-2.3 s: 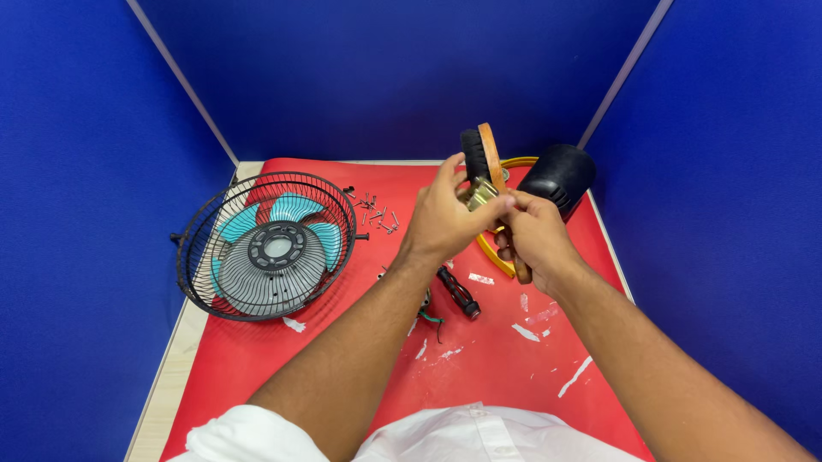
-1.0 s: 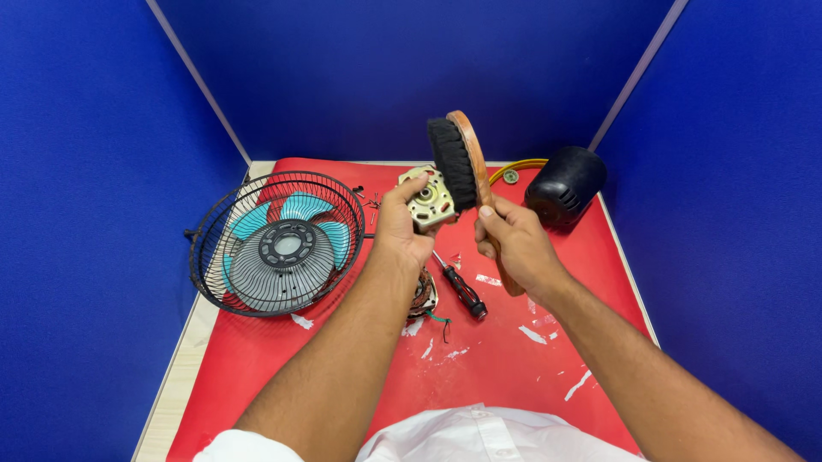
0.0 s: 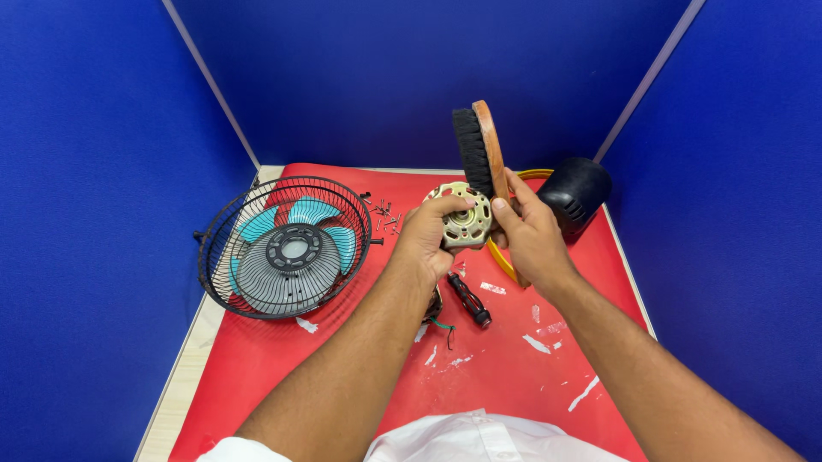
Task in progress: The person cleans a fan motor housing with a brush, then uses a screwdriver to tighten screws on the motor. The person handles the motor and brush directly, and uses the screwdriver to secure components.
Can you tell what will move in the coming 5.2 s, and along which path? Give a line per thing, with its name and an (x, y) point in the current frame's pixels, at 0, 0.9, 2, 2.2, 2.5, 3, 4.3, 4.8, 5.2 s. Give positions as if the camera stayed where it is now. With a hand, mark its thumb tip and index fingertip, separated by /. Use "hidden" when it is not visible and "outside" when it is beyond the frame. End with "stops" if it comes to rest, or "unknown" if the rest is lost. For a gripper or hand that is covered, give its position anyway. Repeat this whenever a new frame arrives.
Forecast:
wooden brush with black bristles: (491, 177) (507, 201) (481, 196) (478, 187) (494, 184) (473, 220) (467, 175) (466, 195) (473, 152)
brass-coloured motor housing cover: (461, 214) (437, 219) (473, 251) (471, 240) (460, 206) (428, 199) hidden hidden (447, 192)
left hand: (467, 201)/(470, 193) (452, 212)/(460, 200) (495, 238)/(499, 224) (488, 212)/(493, 212) (418, 150)/(471, 166) (403, 173)/(432, 175) (406, 154)/(415, 176) (392, 138)/(393, 154) (465, 163)/(458, 156)
right hand: (498, 203)/(495, 171) (526, 224)/(504, 207) (513, 216)/(493, 182) (501, 210)/(490, 166) (501, 211)/(512, 174) (488, 256)/(489, 214) (474, 208)/(486, 167) (471, 229)/(482, 191) (484, 184)/(490, 142)

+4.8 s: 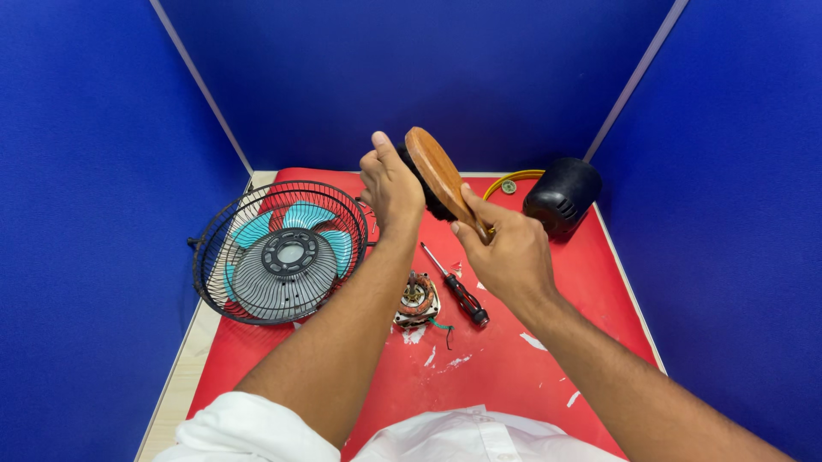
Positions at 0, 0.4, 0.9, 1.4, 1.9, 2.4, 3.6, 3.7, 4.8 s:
wooden brush with black bristles: (452, 191) (457, 148) (473, 150) (433, 223) (490, 177) (487, 159) (452, 199) (451, 198) (477, 158)
brass-coloured motor housing cover: hidden (434, 189) (411, 174) (372, 176) (434, 182) (426, 175) (413, 175) (407, 170) (403, 153)
left hand: (378, 138)/(380, 154) (450, 160)/(444, 154) (393, 152)/(423, 143) (345, 153)/(359, 154) (406, 143)/(434, 159) (392, 152)/(422, 143) (411, 134)/(421, 124) (409, 135)/(420, 128) (381, 110)/(397, 127)
right hand: (458, 224)/(468, 187) (470, 179)/(474, 139) (494, 178)/(474, 156) (431, 243)/(424, 221) (477, 201)/(487, 175) (501, 203)/(508, 154) (453, 228)/(466, 186) (452, 225)/(454, 186) (492, 191)/(488, 146)

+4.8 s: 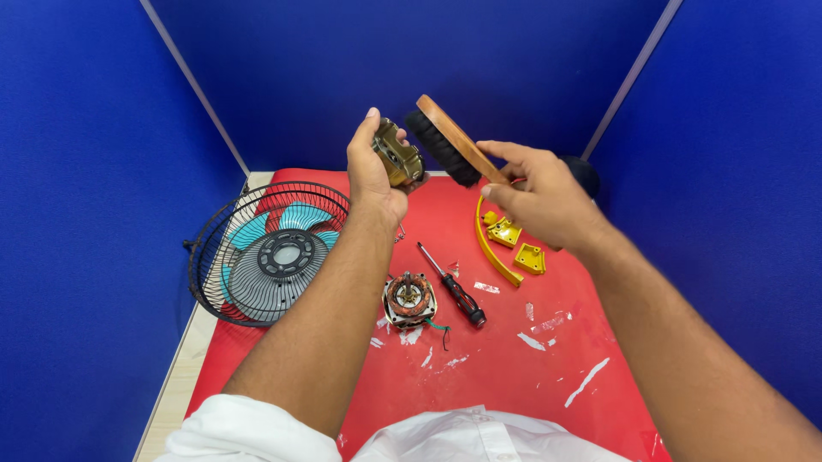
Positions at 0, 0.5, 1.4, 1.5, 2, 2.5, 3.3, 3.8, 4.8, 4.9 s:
wooden brush with black bristles: (470, 158) (448, 199) (481, 172) (476, 180) (468, 230) (479, 192) (497, 253) (491, 290) hidden hidden
brass-coloured motor housing cover: (397, 154) (399, 158) (422, 177) (414, 171) (416, 161) (430, 179) (391, 188) (384, 234) (412, 271) (415, 277)
left hand: (374, 112)/(391, 128) (395, 128)/(392, 123) (397, 135)/(424, 144) (393, 125)/(417, 139) (417, 141)/(420, 150) (414, 137)/(439, 152) (363, 158)/(387, 154) (358, 208)/(376, 214) (388, 261)/(402, 268) (400, 267)/(407, 278)
right hand: (485, 191)/(482, 145) (460, 225)/(435, 186) (498, 217)/(497, 163) (499, 224)/(492, 176) (483, 252)/(477, 237) (492, 229)/(497, 187) (518, 270)/(499, 240) (495, 306)/(488, 266) (413, 309)/(405, 235) (416, 316)/(409, 242)

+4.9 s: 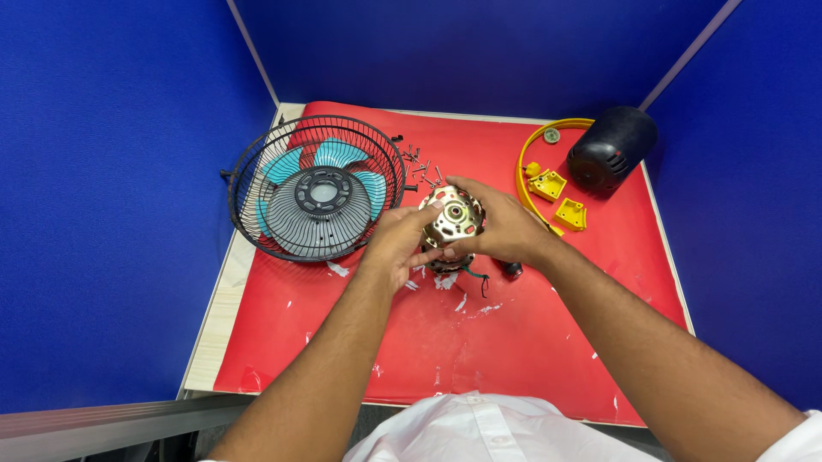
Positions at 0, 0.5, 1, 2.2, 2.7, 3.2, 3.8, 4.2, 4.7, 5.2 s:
brass-coloured motor housing cover: (452, 217) (451, 228) (448, 229) (440, 241) stops
left hand: (437, 205)/(442, 217) (436, 221)/(442, 225) (437, 221)/(425, 215) (430, 239)/(421, 232) (430, 240)/(421, 236) (431, 240)/(419, 234) (436, 244)/(432, 248) (433, 240)/(433, 241) stops
right hand: (452, 257)/(450, 178) (456, 268)/(455, 195) (451, 270)/(450, 195) (447, 276)/(443, 213) (445, 281)/(438, 215) (467, 244)/(457, 224) (456, 248)/(452, 230) (453, 246)/(453, 230) stops

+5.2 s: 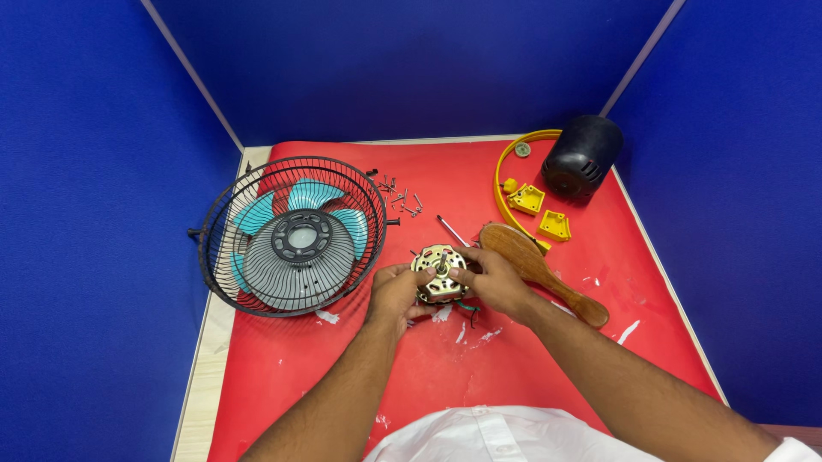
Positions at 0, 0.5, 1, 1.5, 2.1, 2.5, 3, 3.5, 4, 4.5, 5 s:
small metal screw: hidden hidden hidden (442, 217) (469, 250) (436, 291) (434, 294) (432, 295) (433, 297) hidden hidden
left hand: (431, 270)/(426, 270) (428, 265)/(417, 270) (401, 267)/(413, 264) (407, 274)/(414, 270) (428, 281)/(423, 280) (424, 278)/(429, 283) (416, 291)/(426, 284) (419, 297)/(423, 285) (425, 293)/(425, 287) (424, 293)/(422, 284) (424, 286)/(422, 282)
right hand: (451, 272)/(451, 254) (465, 256)/(457, 234) (435, 206)/(417, 186) (445, 212)/(441, 208) (472, 246)/(469, 229) (443, 290)/(441, 267) (438, 294)/(439, 270) (436, 295)/(435, 273) (461, 280)/(462, 276) (450, 206)/(451, 200) (423, 219)/(415, 214)

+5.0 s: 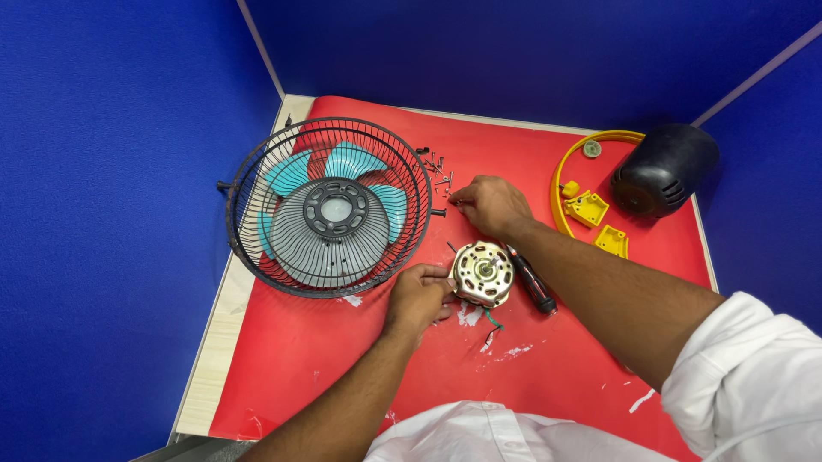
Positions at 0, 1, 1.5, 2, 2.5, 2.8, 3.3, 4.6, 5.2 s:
wooden brush with black bristles: (594, 301) (594, 301) (594, 301) (582, 286) (563, 225) (541, 227) (566, 230) (597, 290) (597, 290)
small metal screw: (452, 201) (458, 265) (478, 285) (487, 258) (509, 225) (498, 221) (479, 214) (450, 293) (453, 291)
left hand: (450, 282)/(447, 275) (453, 266)/(462, 267) (469, 280)/(477, 282) (476, 252)/(480, 255) (495, 222)/(497, 222) (484, 214)/(488, 203) (473, 219)/(461, 205) (447, 292)/(441, 287) (447, 295)/(447, 286)
right hand: (461, 207)/(453, 201) (477, 272)/(480, 263) (489, 294)/(491, 285) (581, 311)/(598, 293) (564, 261)/(556, 236) (537, 258)/(544, 226) (564, 259)/(574, 238) (508, 286)/(505, 254) (509, 287)/(508, 254)

